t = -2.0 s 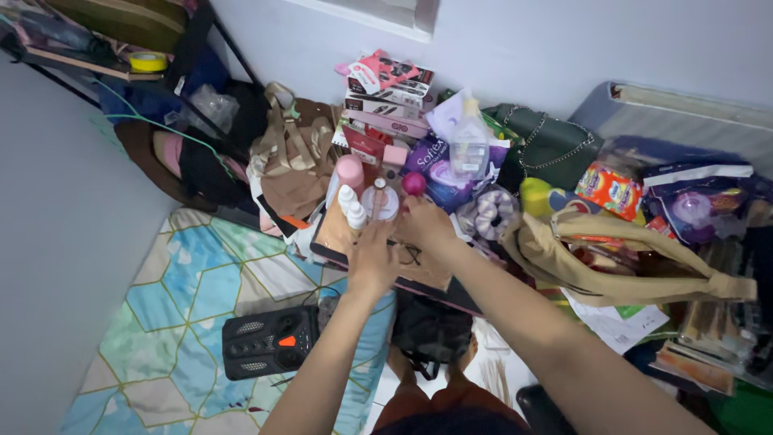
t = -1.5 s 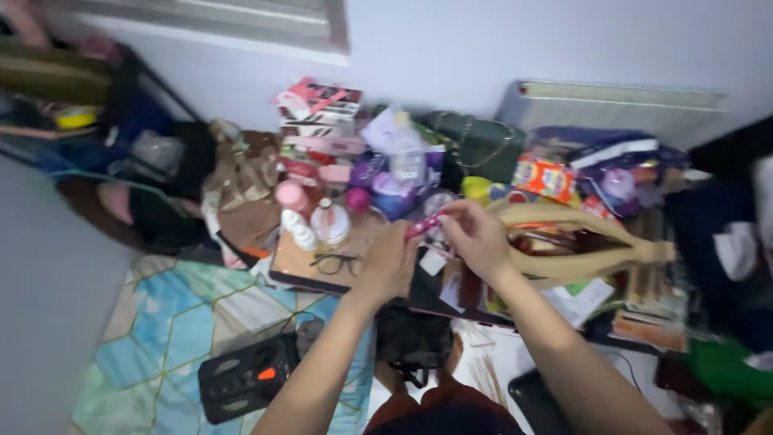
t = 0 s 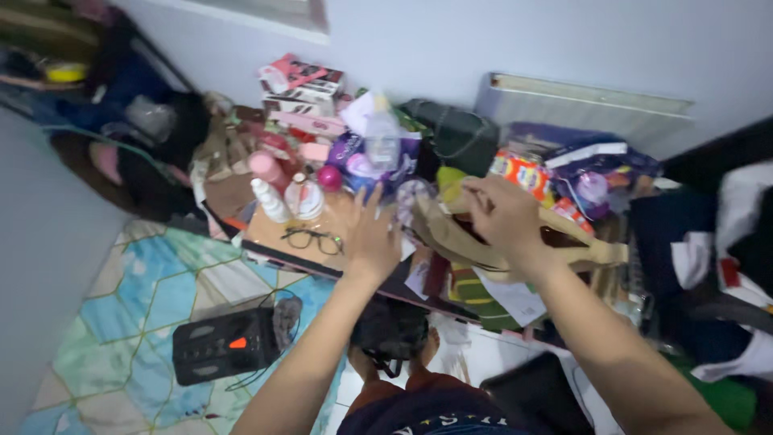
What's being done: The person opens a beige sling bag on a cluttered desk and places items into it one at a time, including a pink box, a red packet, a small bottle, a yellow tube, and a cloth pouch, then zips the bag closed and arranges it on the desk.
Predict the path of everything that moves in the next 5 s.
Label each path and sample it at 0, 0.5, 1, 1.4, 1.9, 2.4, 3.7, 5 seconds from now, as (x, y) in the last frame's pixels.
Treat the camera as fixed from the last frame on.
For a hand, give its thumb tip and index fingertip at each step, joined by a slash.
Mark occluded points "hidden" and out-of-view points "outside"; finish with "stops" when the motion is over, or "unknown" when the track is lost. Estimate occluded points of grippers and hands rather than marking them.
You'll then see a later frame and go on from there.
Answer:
beige sling bag: (531, 239) (531, 239) (531, 239) (531, 239) (531, 239) (512, 249) (510, 240) (518, 234)
black-framed eyeglasses: (314, 240) (314, 240) (300, 237) (306, 233) (480, 236) (542, 242) hidden hidden
left hand: (399, 223)/(398, 203) (295, 258)/(282, 234) (284, 267)/(274, 246) (323, 244)/(312, 233) (482, 243)/(481, 239) (486, 278)/(495, 266) (479, 267)/(482, 252) (249, 237)/(247, 216)
right hand: (467, 192)/(468, 185) (330, 244)/(330, 230) (321, 248)/(325, 241) (336, 246)/(335, 239) (490, 263)/(493, 256) (551, 249)/(556, 241) (524, 255)/(519, 250) (265, 207)/(279, 193)

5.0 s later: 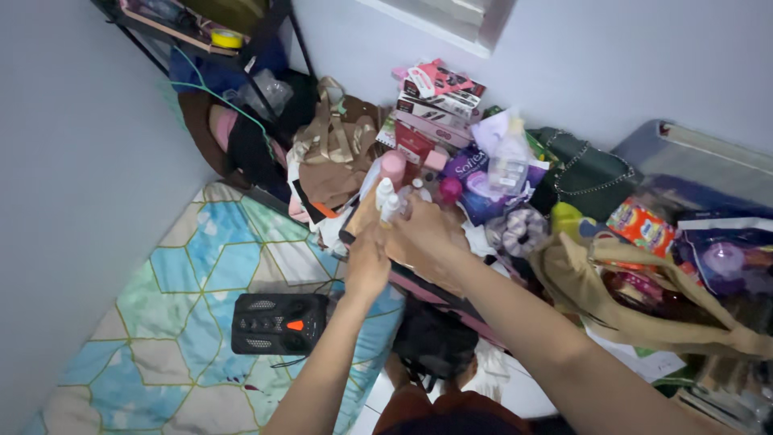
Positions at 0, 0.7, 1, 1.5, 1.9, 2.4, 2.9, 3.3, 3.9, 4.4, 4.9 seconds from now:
beige sling bag: (640, 302) (640, 302) (640, 302) (643, 310) (601, 301) (636, 298) (607, 301) (615, 296) (636, 308) stops
white spray bottle with yellow base: (391, 207) (431, 248) (533, 238) (693, 321) (644, 293) stops
left hand: (376, 243)/(376, 221) (432, 268)/(423, 237) (555, 252)/(544, 232) (653, 283)/(648, 274) (591, 276)/(581, 271) (636, 250)/(633, 249) (580, 265)/(586, 261) (594, 271)/(600, 265) (411, 234)/(410, 212) (387, 243)/(383, 225) (402, 219)/(401, 213)
right hand: (392, 215)/(404, 204) (429, 258)/(436, 238) (545, 285)/(571, 243) (710, 351)/(726, 313) (702, 324)/(729, 307) outside (739, 324)/(725, 319) (724, 297)/(719, 288) (441, 229)/(436, 219) (406, 215)/(406, 220) (412, 223)/(416, 222)

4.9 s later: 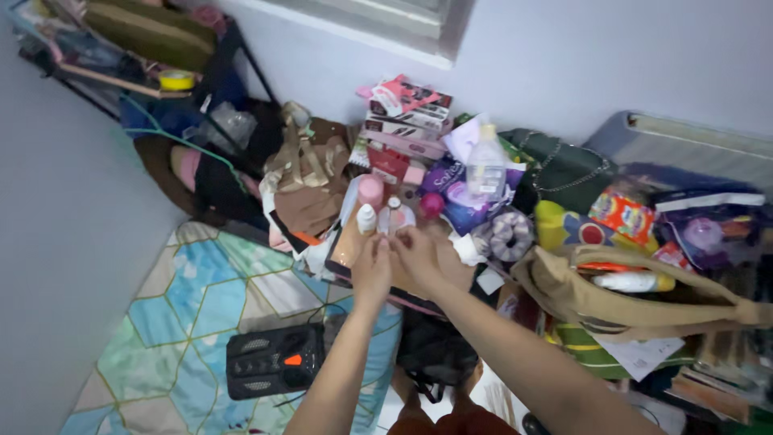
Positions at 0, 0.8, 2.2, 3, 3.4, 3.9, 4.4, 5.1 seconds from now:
beige sling bag: (628, 294) (628, 294) (617, 316) (622, 316) (608, 306) (630, 305) stops
wristwatch with pink strap: (394, 211) (672, 281) hidden hidden hidden hidden hidden hidden
left hand: (383, 241)/(381, 235) (677, 293)/(670, 281) (681, 281)/(666, 279) (679, 275)/(670, 275) (666, 272)/(656, 270) (472, 230)/(465, 226) (383, 245)/(376, 237) (374, 237)/(382, 242)
right hand: (393, 241)/(398, 238) (661, 310)/(648, 309) (669, 295)/(656, 296) (664, 304)/(659, 292) (645, 289)/(630, 286) (543, 257)/(540, 249) (384, 229)/(388, 210) (382, 235)/(387, 218)

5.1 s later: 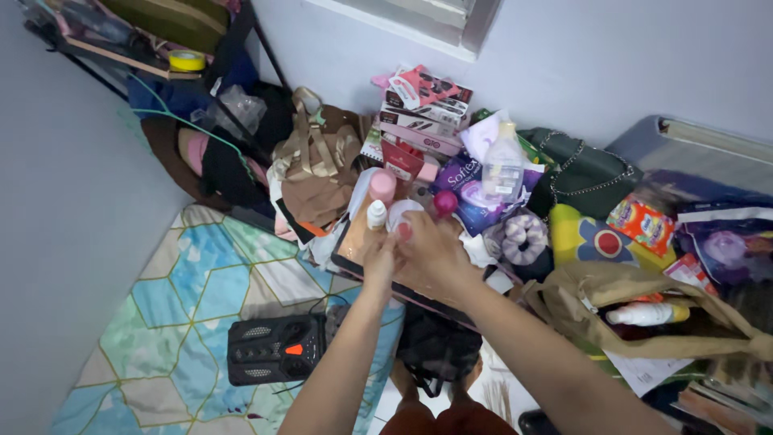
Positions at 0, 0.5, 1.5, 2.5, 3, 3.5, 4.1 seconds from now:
beige sling bag: (640, 314) (640, 314) (640, 314) (640, 314) (640, 314) (676, 332) (641, 326)
small square pink blush compact: (403, 230) (397, 248) (448, 264) stops
round white powder compact: (405, 214) (405, 214) (405, 214) (415, 230) (496, 258) (747, 351) (732, 310)
left hand: (392, 235)/(399, 240) (394, 245)/(394, 236) (419, 275)/(419, 261) (404, 252)/(397, 232) (452, 251)/(454, 238) (700, 310)/(696, 281) (702, 286)/(685, 281)
right hand: (402, 235)/(408, 217) (426, 237)/(430, 228) (458, 263)/(463, 255) (421, 238)/(430, 230) (500, 273)/(499, 260) (746, 373)/(766, 359) (736, 328)/(738, 313)

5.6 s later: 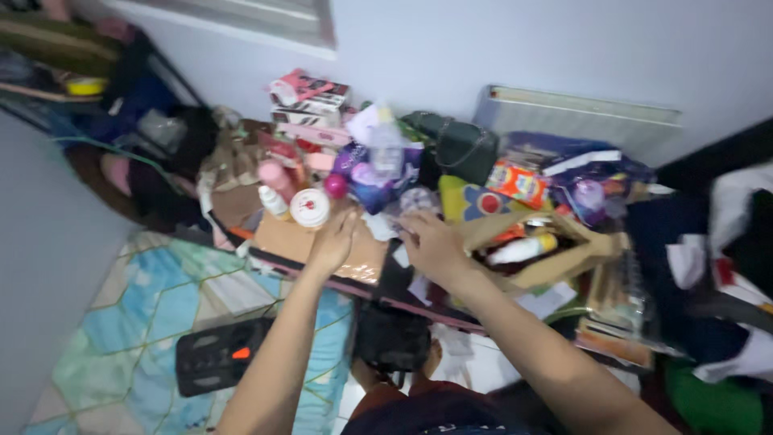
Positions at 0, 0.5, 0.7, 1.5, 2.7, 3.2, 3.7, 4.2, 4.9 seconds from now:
beige sling bag: (531, 250) (531, 250) (531, 250) (531, 250) (526, 270) (522, 266) (523, 265) (518, 257) (530, 249)
small square pink blush compact: (353, 243) (353, 243) (343, 240) (346, 245) (542, 236) hidden hidden hidden hidden
left hand: (352, 214)/(354, 209) (320, 245)/(321, 235) (319, 245)/(319, 233) (316, 239)/(318, 234) (535, 244)/(527, 240) (530, 255)/(527, 238) (529, 239)/(524, 239) (520, 234)/(531, 224) (308, 192)/(296, 175)
right hand: (407, 233)/(400, 221) (346, 244)/(350, 232) (337, 251)/(347, 230) (341, 253)/(348, 247) (564, 245)/(570, 234) (566, 249)/(562, 242) (555, 240)/(548, 237) (551, 231)/(546, 226) (377, 181)/(376, 176)

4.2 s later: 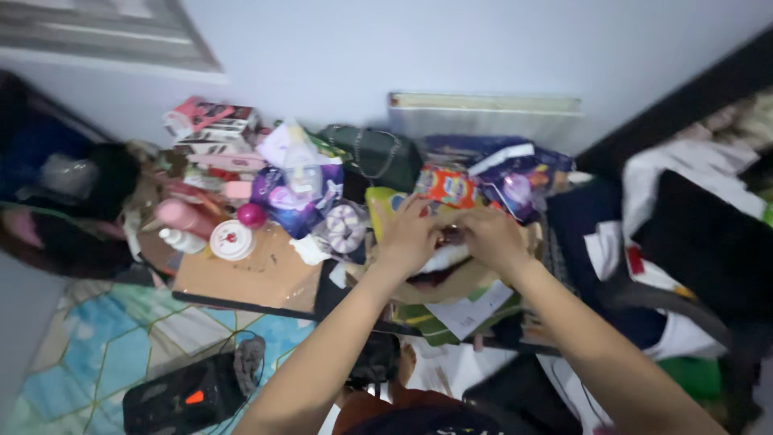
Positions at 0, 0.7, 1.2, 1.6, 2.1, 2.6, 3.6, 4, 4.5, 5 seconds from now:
pink box-shaped charger plug: (238, 190) (238, 190) (234, 188) (239, 188) (231, 156) (395, 187) (422, 274) (419, 271) hidden hidden
left hand: (435, 237)/(445, 225) (213, 225)/(199, 209) (222, 225)/(196, 199) (225, 220)/(203, 198) (192, 196)/(184, 178) (383, 187)/(384, 169) (392, 308)/(398, 304) (393, 316)/(395, 312) (382, 297)/(386, 293) (357, 295)/(340, 246)
right hand: (466, 228)/(461, 225) (284, 204)/(283, 198) (232, 190)/(227, 177) (227, 197)/(239, 180) (221, 168)/(224, 139) (385, 206)/(405, 182) (431, 280)/(435, 265) (427, 281)/(422, 265) (395, 294)/(398, 282) (396, 249)/(399, 234)

